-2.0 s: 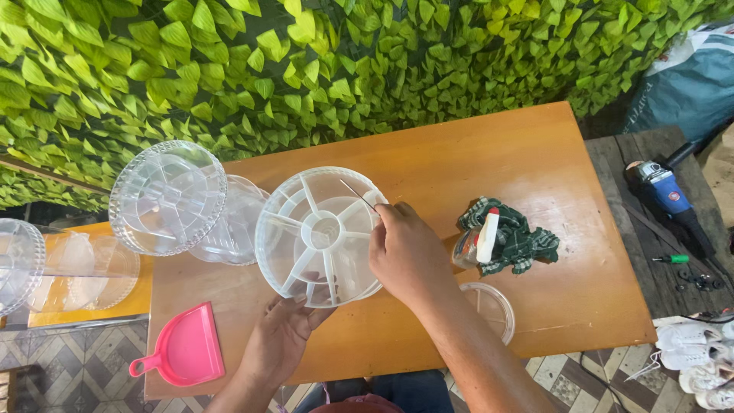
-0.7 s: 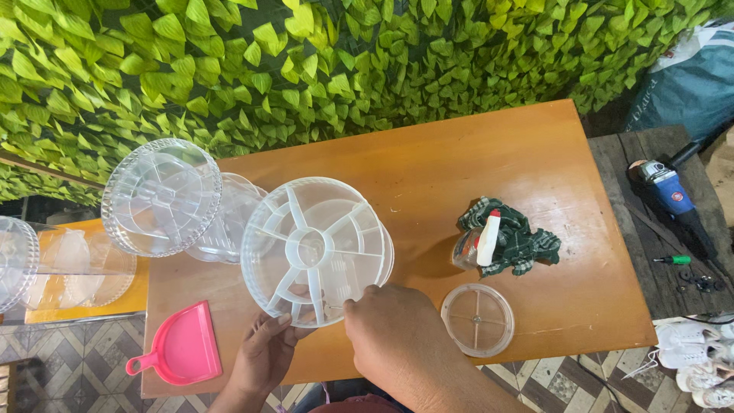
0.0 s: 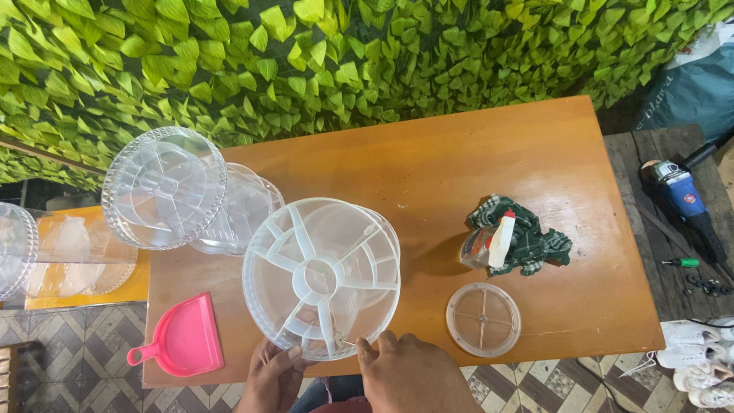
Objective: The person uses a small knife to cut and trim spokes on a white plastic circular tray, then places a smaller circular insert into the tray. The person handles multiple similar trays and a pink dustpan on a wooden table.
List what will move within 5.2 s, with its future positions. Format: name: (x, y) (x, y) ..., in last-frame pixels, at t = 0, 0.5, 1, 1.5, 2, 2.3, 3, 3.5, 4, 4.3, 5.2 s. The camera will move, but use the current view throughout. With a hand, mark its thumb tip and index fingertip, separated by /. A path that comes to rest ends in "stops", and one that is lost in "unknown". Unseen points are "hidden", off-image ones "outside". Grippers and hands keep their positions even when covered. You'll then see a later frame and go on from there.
white translucent round tiered organizer: (319, 278) (318, 271) (331, 239) (334, 242) (339, 251) (339, 253) (345, 258) (347, 255) (350, 250) (355, 249) (359, 248)
small thin tool with black and yellow handle: (352, 343) (353, 338) (356, 306) (366, 313) (375, 320) (380, 324) (387, 331) (392, 334) (396, 341) (397, 340) (391, 315)
left hand: (293, 352)/(303, 319) (296, 336)/(306, 313) (313, 308)/(327, 286) (330, 314)/(339, 287) (333, 323)/(343, 295) (338, 325)/(348, 300) (341, 323)/(346, 328) (341, 325)/(346, 304) (341, 316)/(347, 304) (345, 318)/(351, 296) (346, 317)/(352, 293)
right hand: (378, 375)/(368, 340) (382, 385)/(376, 339) (380, 341)/(382, 325) (397, 336)/(397, 322) (402, 359)/(401, 346) (393, 373)/(397, 326) (392, 372)/(384, 309) (387, 378)/(386, 310) (392, 382)/(388, 310) (392, 389)/(394, 316) (409, 346)/(400, 300)

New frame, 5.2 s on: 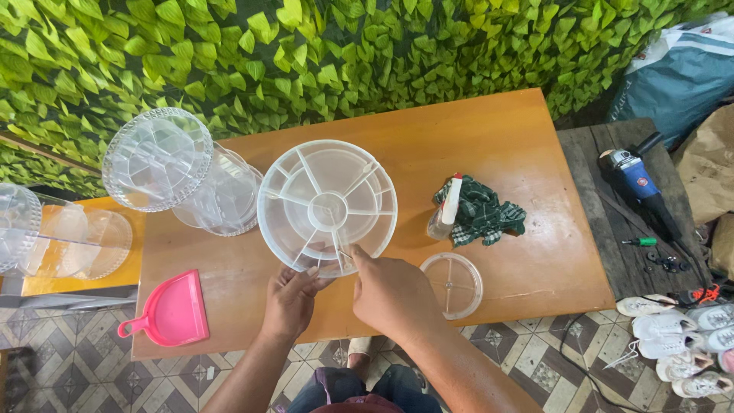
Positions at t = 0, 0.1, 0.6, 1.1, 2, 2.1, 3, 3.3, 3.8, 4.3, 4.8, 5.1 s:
white translucent round tiered organizer: (327, 211) (325, 209) (308, 215) (313, 232) (325, 232) (328, 229) (294, 168) (292, 160) (304, 160) stops
small thin tool with black and yellow handle: (347, 256) (345, 251) (328, 256) (334, 266) (341, 258) (342, 258) (411, 223) (403, 250) (382, 251) (283, 262) (194, 292) (170, 300)
tiny white plastic ring: hidden hidden hidden hidden hidden hidden hidden hidden (275, 230) (230, 268) (180, 335) (178, 330)
left hand: (312, 270)/(319, 251) (309, 272)/(316, 253) (294, 275)/(305, 263) (298, 293)/(303, 275) (310, 290)/(315, 276) (311, 286)/(317, 274) (273, 220)/(285, 202) (268, 213)/(279, 207) (273, 220)/(287, 212) (220, 259)/(239, 247) (161, 330)/(174, 316) (145, 343)/(155, 330)
right hand: (363, 282)/(356, 245) (360, 273)/(349, 241) (337, 270)/(330, 258) (344, 284)/(350, 284) (339, 287)/(349, 283) (345, 282)/(358, 280) (391, 231)/(396, 238) (394, 257)/(401, 259) (373, 259)/(381, 261) (274, 268)/(284, 266) (186, 304)/(198, 299) (162, 312)/(174, 308)

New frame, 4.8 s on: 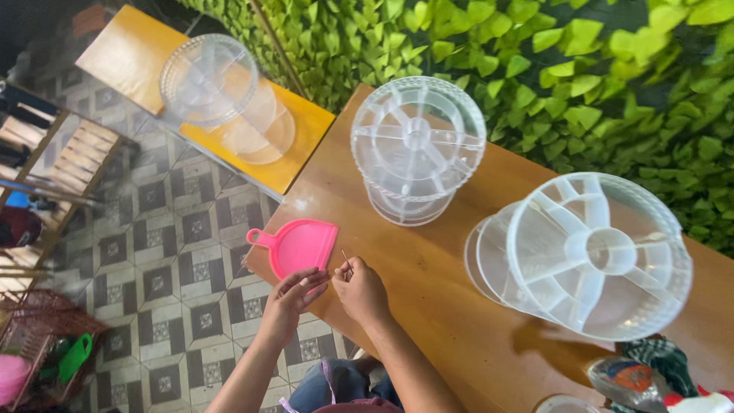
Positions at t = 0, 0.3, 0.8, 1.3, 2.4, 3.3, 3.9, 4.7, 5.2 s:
white translucent round tiered organizer: (594, 256) (594, 256) (594, 256) (594, 256) (594, 256) (570, 276) (563, 293) (524, 301) (514, 300)
small thin tool with black and yellow handle: (347, 265) (318, 248) (312, 236) (349, 267) (677, 391) (717, 327) outside hidden hidden
tiny white plastic ring: (304, 281) (300, 273) (295, 261) stops
left hand: (305, 281)/(317, 270) (283, 276)/(292, 265) (279, 272)/(287, 262) (307, 276)/(317, 265) (498, 274)/(511, 265) (518, 315)/(530, 298) (486, 304)/(486, 310) (469, 329)/(476, 316) (458, 328)/(462, 310)
right hand: (337, 272)/(346, 273) (307, 255)/(316, 257) (301, 240)/(306, 243) (339, 266)/(340, 267) (651, 386)/(640, 365) (706, 348)/(725, 321) (702, 399)/outside (536, 412)/(544, 393) (487, 399)/(507, 371)

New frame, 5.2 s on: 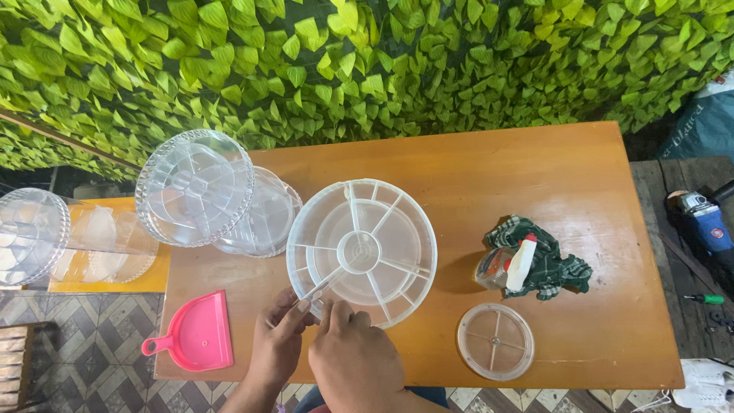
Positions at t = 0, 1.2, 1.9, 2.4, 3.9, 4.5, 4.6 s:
left hand: (305, 304)/(313, 287) (302, 299)/(313, 284) (305, 304)/(315, 287) (299, 300)/(311, 284) (297, 281)/(310, 280) (300, 291)/(313, 278) (301, 298)/(314, 284)
right hand: (333, 343)/(339, 312) (342, 342)/(328, 290) (349, 341)/(343, 298) (341, 336)/(330, 291) (344, 325)/(325, 278) (348, 332)/(353, 313) (356, 337)/(359, 317)

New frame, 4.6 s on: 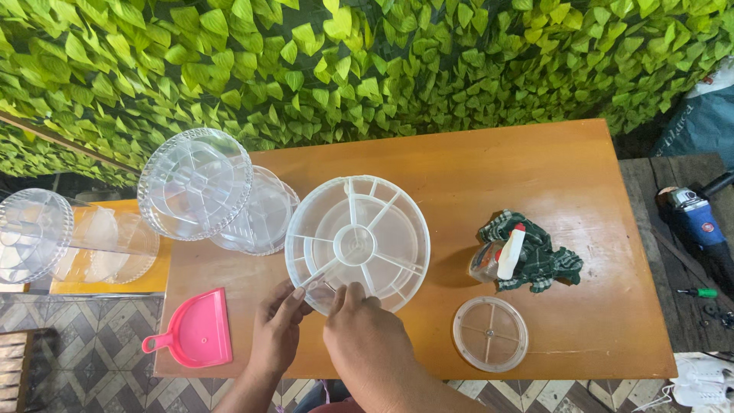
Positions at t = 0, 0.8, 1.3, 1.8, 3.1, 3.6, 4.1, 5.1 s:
white translucent round tiered organizer: (356, 244) (353, 255) (352, 258) (358, 265) (363, 259) (366, 254) stops
small thin tool with black and yellow handle: (325, 286) (327, 298) (328, 307) (279, 298) (301, 252) (331, 246) (350, 271) (366, 283)
left hand: (298, 293)/(311, 280) (297, 306)/(309, 289) (290, 311)/(305, 293) (296, 321)/(296, 297) (296, 299)/(309, 285) (298, 294)/(314, 280) stops
right hand: (351, 327)/(353, 309) (341, 343)/(349, 328) (313, 335)/(325, 314) (299, 332)/(304, 327) (313, 280)/(325, 284) (314, 268)/(327, 271) (329, 280)/(338, 289) (336, 281)/(345, 290)

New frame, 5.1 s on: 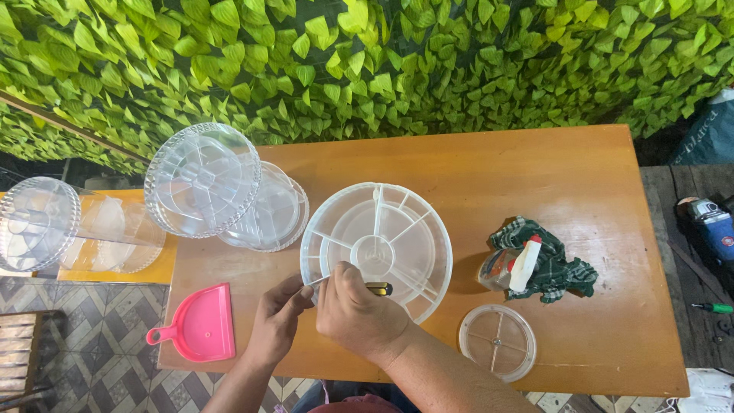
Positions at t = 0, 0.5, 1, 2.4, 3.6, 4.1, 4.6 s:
white translucent round tiered organizer: (374, 256) (377, 256) (377, 249) (411, 220) stops
small thin tool with black and yellow handle: (376, 289) (366, 287) (379, 277) (323, 306) (233, 306) (220, 312) (215, 312)
left hand: (307, 290)/(322, 279) (310, 291)/(324, 283) (311, 284)/(324, 274) (267, 323)/(278, 313) (196, 344)/(207, 340) (204, 330)/(210, 331) (201, 326)/(206, 330)
right hand: (345, 285)/(354, 296) (347, 282)/(357, 293) (347, 282)/(359, 289) (265, 315)/(304, 323) (236, 307)/(240, 322) (223, 313)/(229, 323) (218, 313)/(225, 321)

